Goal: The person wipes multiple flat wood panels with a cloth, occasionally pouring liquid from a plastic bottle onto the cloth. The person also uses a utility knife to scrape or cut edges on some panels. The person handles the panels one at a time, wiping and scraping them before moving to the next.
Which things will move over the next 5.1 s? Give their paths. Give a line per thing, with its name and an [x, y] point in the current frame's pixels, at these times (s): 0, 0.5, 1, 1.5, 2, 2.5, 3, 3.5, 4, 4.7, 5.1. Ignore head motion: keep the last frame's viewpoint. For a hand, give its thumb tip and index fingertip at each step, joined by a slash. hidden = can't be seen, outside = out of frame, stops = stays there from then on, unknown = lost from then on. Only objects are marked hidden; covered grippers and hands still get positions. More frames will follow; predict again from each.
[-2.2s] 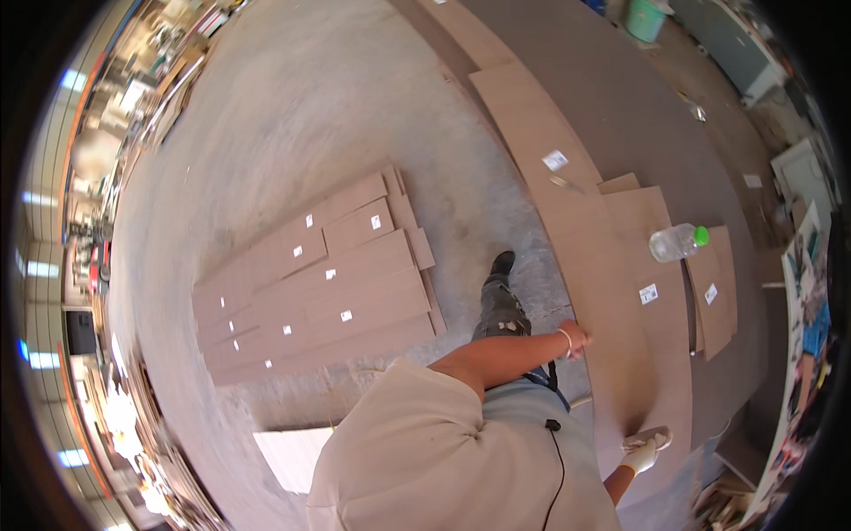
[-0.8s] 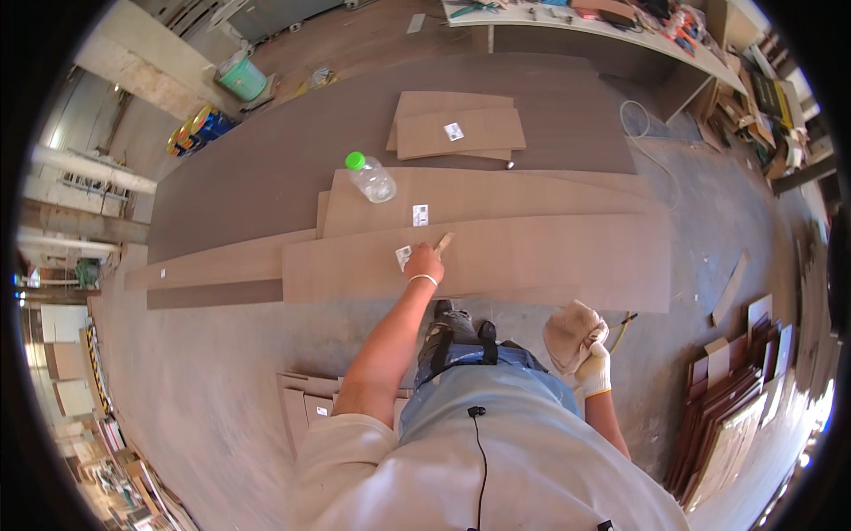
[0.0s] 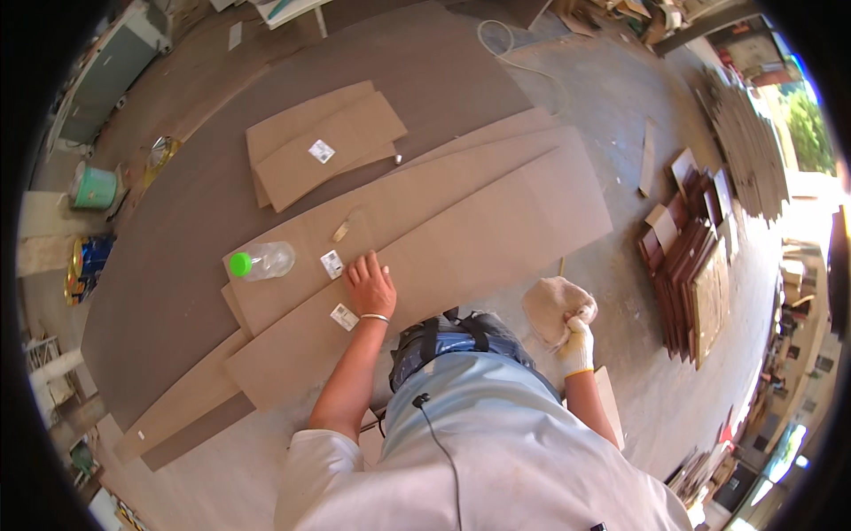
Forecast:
long narrow wood panel: [425, 265] [418, 274] [465, 246] [449, 244] [459, 287] [442, 309] [436, 339] [454, 375] [451, 367] [468, 391] [477, 383]
beige cloth: [557, 308] [541, 295] [633, 325] [624, 338] [605, 314] [572, 296] [592, 315] [614, 308] [612, 299] [332, 375] [336, 340]
left hand: [385, 268]/[371, 252] [416, 258]/[389, 241] [576, 229]/[573, 207] [626, 250]/[629, 240] [525, 239]/[502, 222] [480, 292]/[470, 268] [324, 405]/[327, 399] [353, 445]/[353, 427] [360, 433]/[359, 415] [398, 455]/[392, 443] [399, 458]/[394, 443]
right hand: [567, 320]/[568, 311] [555, 302]/[554, 287] [638, 334]/[638, 323] [635, 353]/[631, 343] [617, 319]/[606, 309] [574, 292]/[568, 285] [595, 305]/[587, 303] [619, 298]/[608, 292] [616, 286]/[608, 279] [343, 373]/[331, 372] [345, 341]/[329, 336]

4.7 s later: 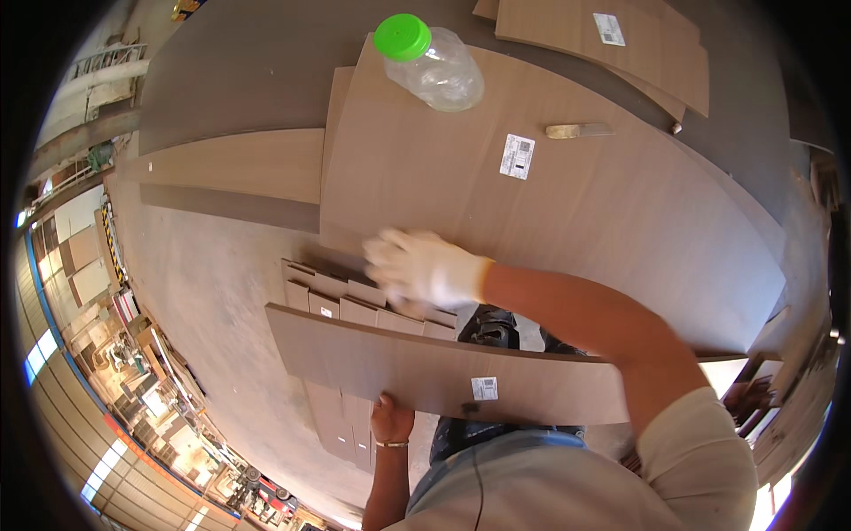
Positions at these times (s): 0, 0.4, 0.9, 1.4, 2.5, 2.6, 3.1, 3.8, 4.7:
long narrow wood panel: [499, 385] [510, 383] [529, 359] [523, 353] [588, 249] [603, 223] [621, 196] [584, 209] [586, 258]
beige cloth: [392, 269] [438, 239] [764, 299] [662, 312] [699, 443] [673, 389] [721, 348] [655, 407] [650, 379]
left hand: [381, 392]/[386, 372] [380, 396]/[387, 375] [363, 380]/[376, 359] [362, 387]/[372, 366] [370, 248]/[378, 240] [365, 232]/[378, 223] [350, 201]/[370, 189] [409, 203]/[425, 212] [579, 263]/[597, 230]
right hand: [407, 278]/[394, 265] [445, 249]/[431, 226] [756, 282]/[764, 278] [656, 342]/[658, 335] [693, 434]/[703, 426] [646, 399]/[653, 388] [709, 349]/[716, 347] [661, 413]/[661, 401] [658, 396]/[666, 383]

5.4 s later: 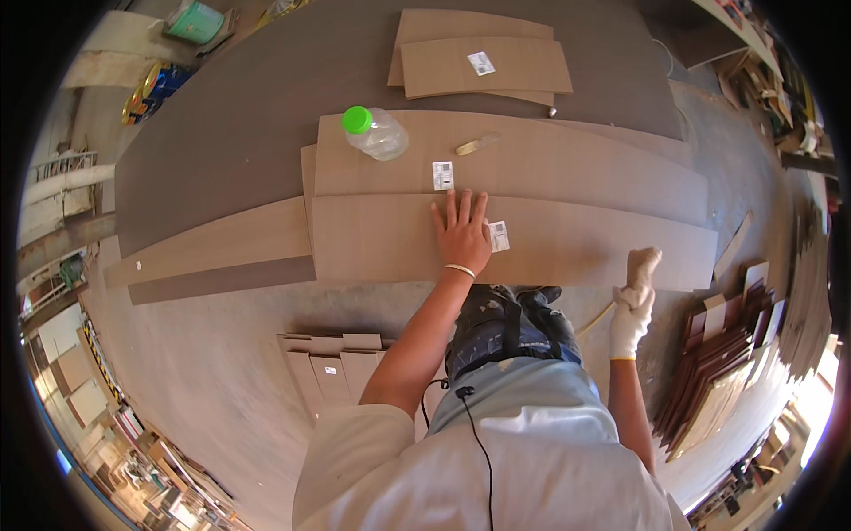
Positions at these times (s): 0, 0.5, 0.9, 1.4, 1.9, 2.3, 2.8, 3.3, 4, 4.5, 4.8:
beige cloth: [641, 272] [586, 126] stops
clear plastic bottle with green cap: [376, 134] [376, 134] [376, 134] [347, 99] [353, 104] stops
utility knife blade with taped handle: [476, 143] [476, 143] [477, 146] [479, 149] [312, 200] [315, 205] [324, 202] [399, 199] [511, 204] [432, 196] [410, 200]
left hand: [483, 222]/[480, 194] [485, 226]/[479, 196] [435, 202]/[400, 193] [386, 115]/[339, 118] [369, 226]/[338, 233] [372, 226]/[339, 233] [367, 227]/[335, 233] [353, 226]/[325, 234] [336, 229]/[313, 238] [341, 229]/[322, 235] [356, 217]/[341, 206]
right hand: [624, 290]/[636, 281] [554, 148]/[556, 112] [473, 154]/[476, 139] [491, 153]/[479, 153] [320, 180]/[324, 180] [317, 190]/[323, 187] [327, 187]/[331, 183] [403, 180]/[406, 181] [505, 185]/[507, 187] [433, 174]/[432, 181] [411, 182]/[412, 184]

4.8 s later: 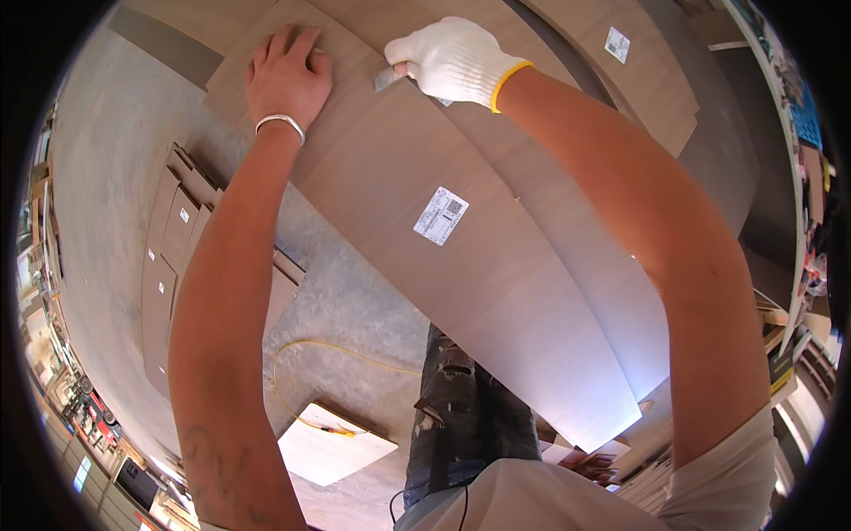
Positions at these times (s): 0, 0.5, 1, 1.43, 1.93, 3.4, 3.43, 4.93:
utility knife blade with taped handle: [390, 77] [487, 178] [491, 185] [514, 226] [566, 294] hidden hidden [576, 428]
left hand: [315, 51]/[316, 28] [386, 108]/[392, 73] [431, 157]/[428, 111] [456, 186]/[437, 143] [431, 157]/[409, 115] [353, 105]/[337, 74] [353, 107]/[337, 76] [547, 245]/[559, 218]
right hand: [414, 66]/[412, 71] [508, 164]/[506, 167] [512, 174]/[511, 175] [543, 215]/[538, 216] [590, 283]/[587, 288] [627, 394]/[627, 394] [629, 398]/[629, 398] [575, 437]/[576, 435]

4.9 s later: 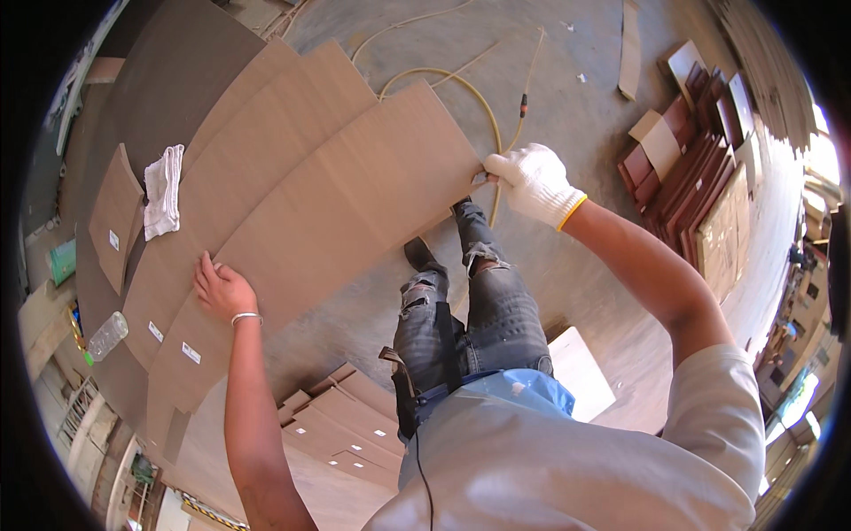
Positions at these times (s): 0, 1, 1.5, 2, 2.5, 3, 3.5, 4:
utility knife blade with taped handle: [480, 177] [481, 175] [390, 230] [299, 300] [259, 340] [227, 376] [202, 401] [228, 417]
left hand: [216, 265]/[204, 251] [223, 247]/[209, 235] [237, 229]/[223, 215] [254, 217]/[238, 209] [180, 316]/[166, 299] [177, 340]/[163, 323] [182, 337]/[167, 313] [168, 373]/[167, 372]
right hand: [501, 177]/[499, 174] [484, 182]/[489, 183] [393, 238]/[402, 240] [305, 310]/[312, 309] [263, 349]/[267, 347] [229, 380]/[231, 380] [204, 406]/[207, 405] [228, 421]/[233, 418]

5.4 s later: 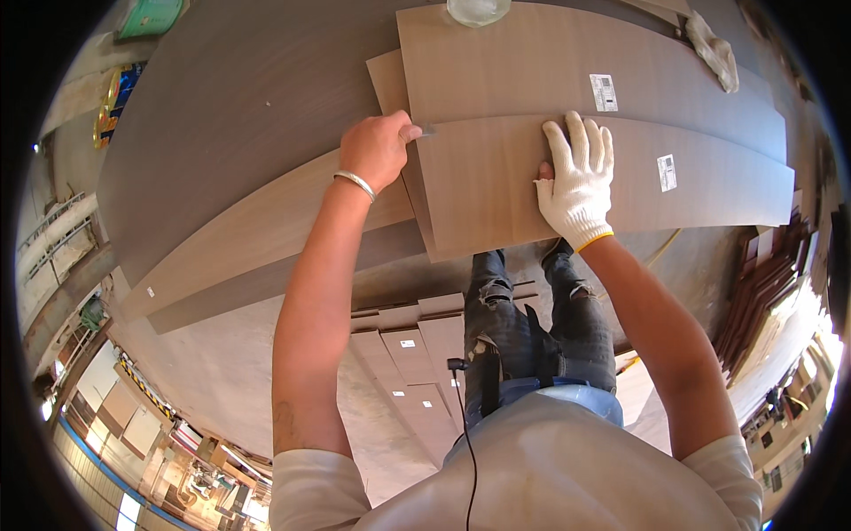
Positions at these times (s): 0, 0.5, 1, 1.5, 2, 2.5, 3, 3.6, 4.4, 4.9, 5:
beige cloth: [711, 50] [711, 50] [711, 50] [711, 50] [711, 50] [711, 50] [722, 38] [720, 129] [732, 71] [747, 79] [755, 86]
clear plastic bottle with green cap: [477, 9] [477, 9] [477, 9] [477, 9] [477, 9] [477, 9] outside outside outside [702, 5] [757, 69]
utility knife blade with taped handle: [422, 130] [430, 208] [434, 273] [439, 224] [337, 164] [307, 125] [307, 115] stops
left hand: [414, 130]/[403, 138] [420, 200]/[412, 208] [431, 259]/[423, 264] [444, 216]/[425, 226] [332, 173]/[326, 167] [325, 131]/[320, 127] [413, 29]/[353, 10] outside outside [545, 9]/outside [598, 35]/outside
right hand: [550, 172]/[551, 125] [548, 171]/[551, 124] [549, 169]/[550, 123] [553, 169]/[553, 123] [550, 172]/[556, 128] [641, 132]/[652, 96] [735, 62]/[728, 55] [731, 143]/[722, 127] [764, 86]/[734, 45] [768, 107]/[726, 55] [771, 111]/[734, 62]

